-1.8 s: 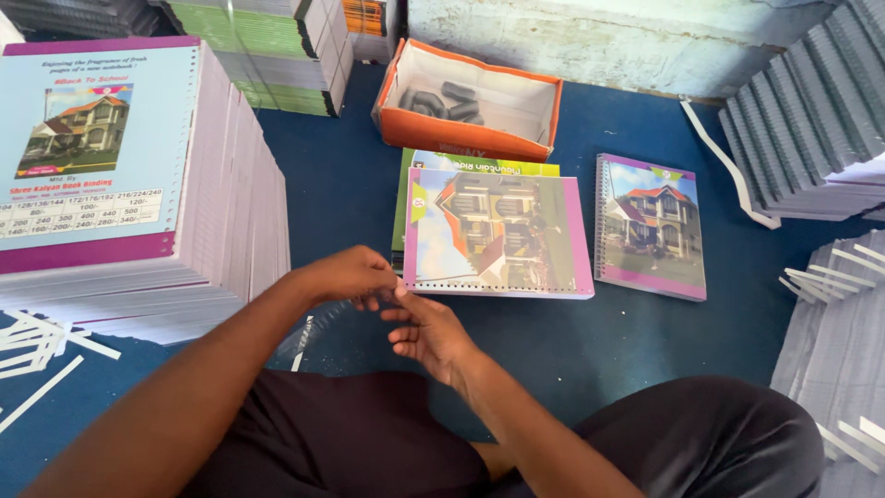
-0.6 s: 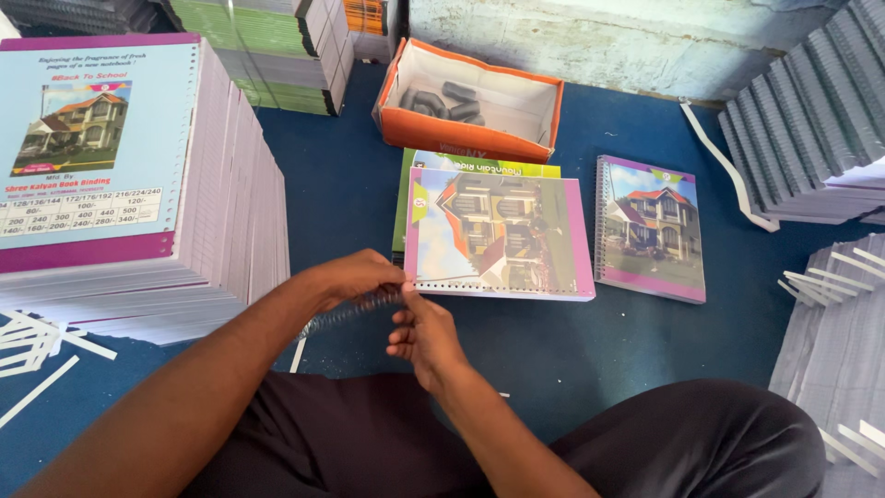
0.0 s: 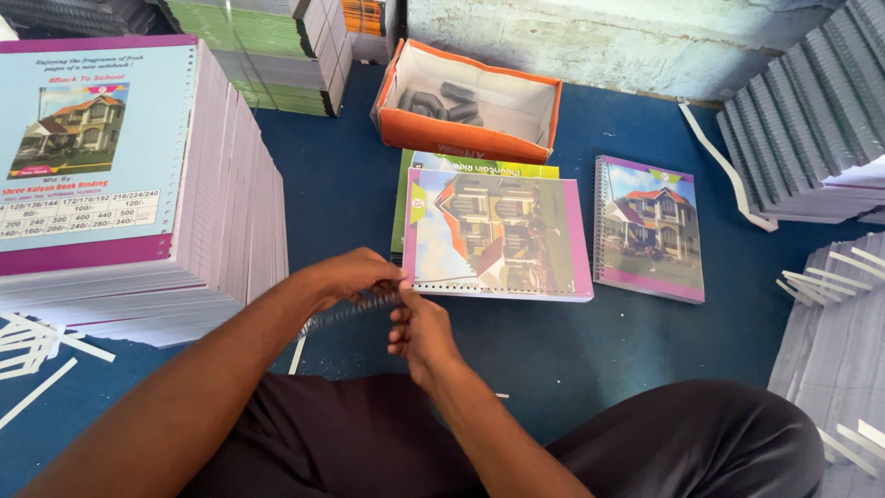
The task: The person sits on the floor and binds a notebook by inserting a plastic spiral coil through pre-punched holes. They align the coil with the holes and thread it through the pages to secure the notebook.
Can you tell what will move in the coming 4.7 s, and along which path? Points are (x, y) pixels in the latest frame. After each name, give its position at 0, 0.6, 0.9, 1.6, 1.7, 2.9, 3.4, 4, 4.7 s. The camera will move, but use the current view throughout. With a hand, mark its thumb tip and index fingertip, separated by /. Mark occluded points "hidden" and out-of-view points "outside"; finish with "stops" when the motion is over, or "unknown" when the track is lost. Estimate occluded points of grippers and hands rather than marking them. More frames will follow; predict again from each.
right hand: (406, 285)/(395, 304) (407, 285)/(394, 300) (407, 283)/(399, 302) (406, 278)/(400, 304) (406, 279)/(399, 302) (411, 276)/(398, 304) (509, 303)/(487, 311) (528, 301)/(510, 302) (535, 299)/(517, 305)

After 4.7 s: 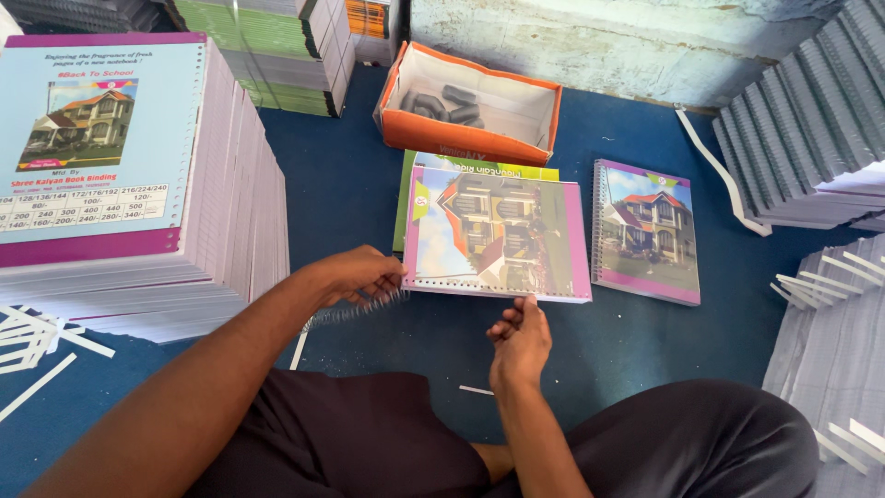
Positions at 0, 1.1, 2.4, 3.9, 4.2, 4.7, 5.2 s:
left hand: (405, 267)/(400, 289) (405, 268)/(400, 289) (401, 281)/(395, 292) (407, 269)/(400, 285) (404, 287)/(401, 285) (403, 277)/(399, 286) (397, 285)/(396, 276)
right hand: (534, 299)/(517, 305) (531, 292)/(513, 303) (450, 293)/(435, 301) (408, 293)/(407, 297) (413, 290)/(410, 293) (413, 281)/(400, 296) (410, 283)/(400, 291)

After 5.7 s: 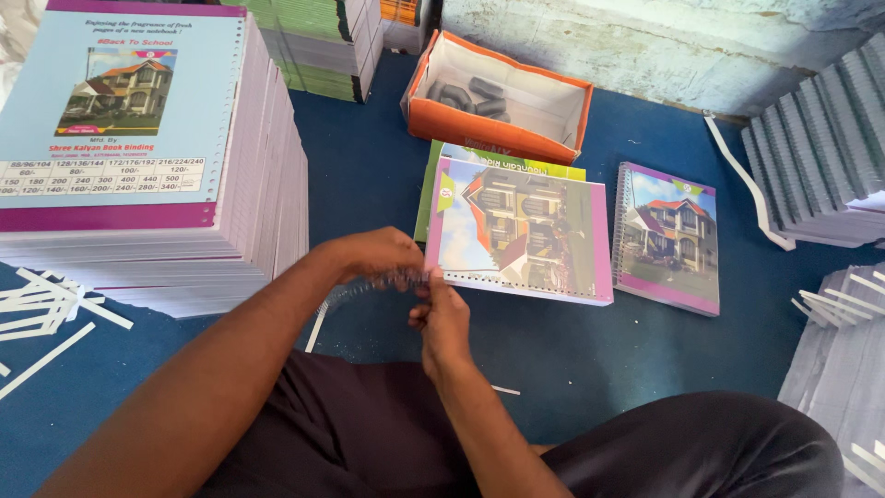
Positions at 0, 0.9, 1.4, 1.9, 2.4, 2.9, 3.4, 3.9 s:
left hand: (430, 265)/(420, 273) (427, 259)/(421, 276) (420, 266)/(415, 275) (416, 282)/(419, 261) (417, 276)/(417, 258) (420, 281)/(416, 268) (423, 267)/(416, 276) (421, 279)/(416, 270)

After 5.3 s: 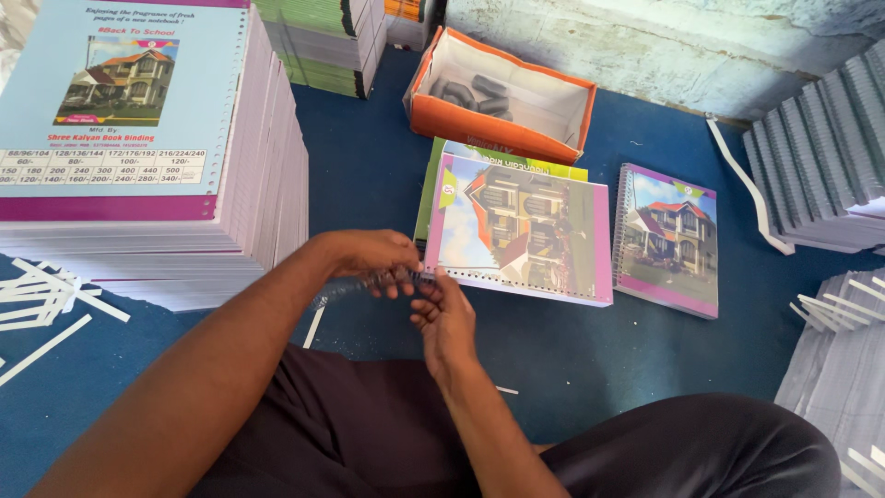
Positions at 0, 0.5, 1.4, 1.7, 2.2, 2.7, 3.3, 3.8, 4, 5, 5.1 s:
left hand: (423, 268)/(417, 272) (422, 272)/(416, 272) (414, 288)/(418, 264) (418, 280)/(418, 260) (421, 278)/(417, 266) (425, 269)/(416, 272) (420, 262)/(418, 274) (426, 274)/(418, 268) (423, 273)/(418, 271) (423, 280)/(419, 266) (426, 270)/(419, 267)
right hand: (442, 270)/(425, 279) (450, 266)/(426, 282) (449, 274)/(433, 275) (447, 268)/(428, 277) (441, 274)/(443, 269) (440, 273)/(445, 267) (452, 275)/(439, 280) (457, 268)/(439, 277) (455, 270)/(442, 272) stops

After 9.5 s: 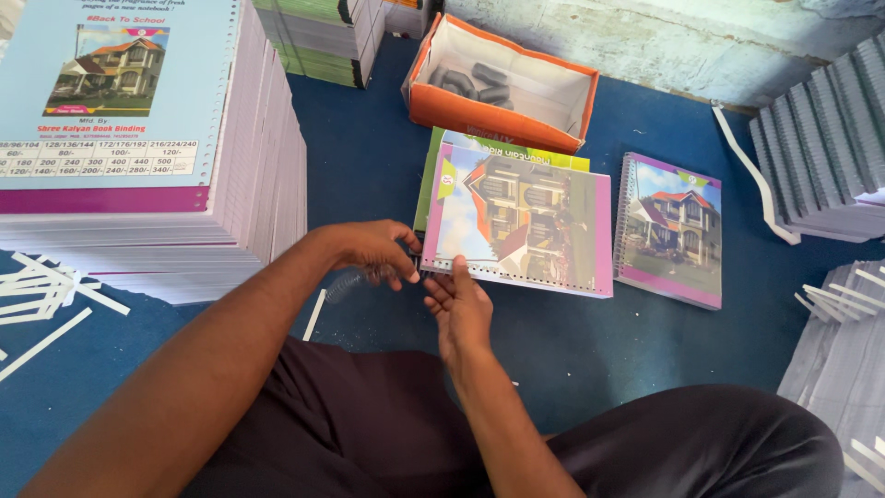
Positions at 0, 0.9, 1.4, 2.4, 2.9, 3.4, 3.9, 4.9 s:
left hand: (415, 280)/(418, 257) (420, 275)/(419, 252) (413, 283)/(418, 251) (421, 255)/(419, 264) (425, 262)/(421, 257) (423, 273)/(419, 251) (421, 275)/(416, 252) (422, 268)/(411, 278)

